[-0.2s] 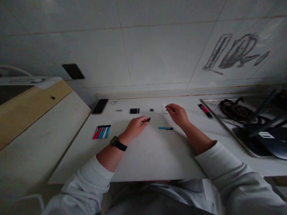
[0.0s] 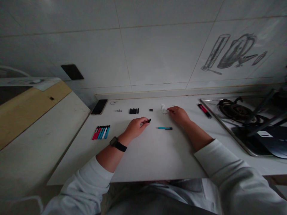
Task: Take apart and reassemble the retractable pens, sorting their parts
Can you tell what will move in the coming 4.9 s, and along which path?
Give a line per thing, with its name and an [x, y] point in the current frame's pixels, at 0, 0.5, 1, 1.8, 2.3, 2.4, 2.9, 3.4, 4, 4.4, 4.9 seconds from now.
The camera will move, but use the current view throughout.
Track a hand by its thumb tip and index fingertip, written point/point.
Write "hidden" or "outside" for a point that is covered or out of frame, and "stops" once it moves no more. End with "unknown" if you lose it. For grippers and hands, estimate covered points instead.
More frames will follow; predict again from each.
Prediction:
white ink refill: [165, 109] [165, 109] [166, 110] [165, 112] [164, 114] [164, 114] [156, 120] [155, 121] [156, 124] [157, 123] [151, 115]
right hand: [171, 111]/[168, 110] [169, 113]/[165, 112] [169, 114]/[166, 113] [166, 119]/[166, 120] [166, 121]/[166, 122] [166, 120]/[165, 121] [159, 120]/[157, 120] [158, 121]/[155, 122] [153, 126]/[151, 122] [162, 114]/[157, 112] [160, 128]/[160, 128]

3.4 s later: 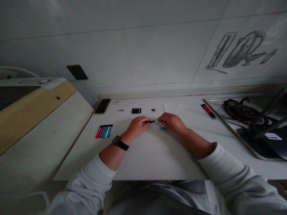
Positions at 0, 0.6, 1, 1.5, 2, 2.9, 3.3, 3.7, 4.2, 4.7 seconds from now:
blue pen barrel: [165, 128] [165, 128] [165, 128] [164, 127] [164, 114] [162, 120] stops
white ink refill: [157, 121] [159, 124] [160, 123] [153, 115] [156, 116] hidden hidden hidden hidden hidden
right hand: [160, 121]/[158, 122] [155, 126]/[153, 122] [164, 114]/[159, 112] [163, 128]/[163, 128] [163, 115]/[163, 115] [159, 121]/[158, 121] stops

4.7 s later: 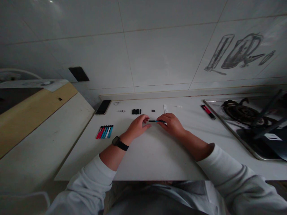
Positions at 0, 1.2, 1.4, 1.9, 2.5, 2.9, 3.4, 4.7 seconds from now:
black pen grip with metal tip: [152, 121] [153, 122] [152, 122] [150, 120] [156, 124] [162, 123] [168, 120] hidden
blue pen barrel: [161, 121] [161, 121] [160, 122] [159, 119] [162, 117] [166, 115] [171, 111] [203, 108]
left hand: [150, 124]/[149, 120] [150, 124]/[150, 123] [149, 122]/[149, 126] [149, 122]/[148, 123] [154, 129]/[152, 131] [153, 126]/[154, 128] stops
right hand: [158, 122]/[157, 122] [158, 122]/[157, 122] [158, 123]/[157, 123] [159, 120]/[159, 118] [164, 114]/[167, 110] [168, 110]/[170, 107] [172, 107]/[175, 105] [205, 107]/[204, 103]

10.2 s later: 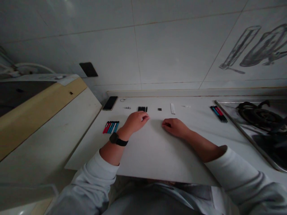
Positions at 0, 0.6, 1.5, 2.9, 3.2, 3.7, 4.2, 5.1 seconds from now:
blue pen barrel: [116, 127] [116, 127] [140, 124] [154, 118] stops
small white pen clicker piece: hidden hidden hidden hidden hidden hidden [191, 106] [174, 107]
left hand: [148, 118]/[148, 119] [117, 121]/[115, 122] [140, 124]/[140, 125] [154, 114]/[152, 117] [155, 116]/[152, 119] [153, 115]/[152, 117] [156, 119]/[157, 118] [156, 121]/[159, 119]
right hand: [164, 126]/[164, 128] [164, 127]/[163, 128] [163, 127]/[161, 127] [160, 124]/[158, 125] [159, 125]/[157, 125] [171, 114]/[169, 113] [192, 109]/[191, 106] [175, 110]/[174, 109]

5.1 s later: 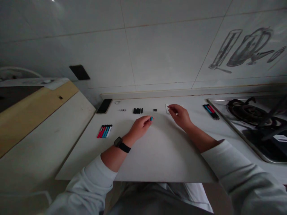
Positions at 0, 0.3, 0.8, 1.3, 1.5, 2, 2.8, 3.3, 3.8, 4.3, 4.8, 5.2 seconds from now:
blue pen barrel: [150, 120] [151, 121] [152, 121] [152, 122] [152, 120] [157, 119] [164, 114] [166, 125] [166, 128] [169, 129] stops
small white pen clicker piece: [168, 107] [155, 118] [155, 120] hidden hidden hidden hidden hidden hidden hidden hidden hidden
silver pen tip: hidden hidden hidden hidden hidden hidden hidden hidden hidden hidden [126, 112] [138, 111]
black pen grip: [142, 110] [142, 110] [142, 110] [142, 110] [142, 110] [142, 110] [142, 110] [142, 110] [142, 110] [142, 110] [143, 112] [149, 111]
left hand: [152, 122]/[154, 120] [153, 123]/[155, 122] [153, 124]/[156, 122] [154, 124]/[155, 124] [153, 124]/[153, 122] [153, 125]/[153, 124] [152, 125]/[152, 122] [147, 120]/[148, 119] [126, 113]/[125, 106] [127, 115]/[127, 111] [126, 113]/[127, 113] [138, 112]/[138, 112]
right hand: [170, 110]/[169, 109] [156, 119]/[156, 119] [157, 120]/[155, 121] [155, 122]/[154, 121] [157, 119]/[157, 118] [158, 118]/[158, 118] [165, 112]/[165, 111] [166, 128]/[164, 125] [165, 130]/[164, 127] [148, 114]/[145, 111] [145, 112]/[144, 113] [151, 112]/[149, 111]

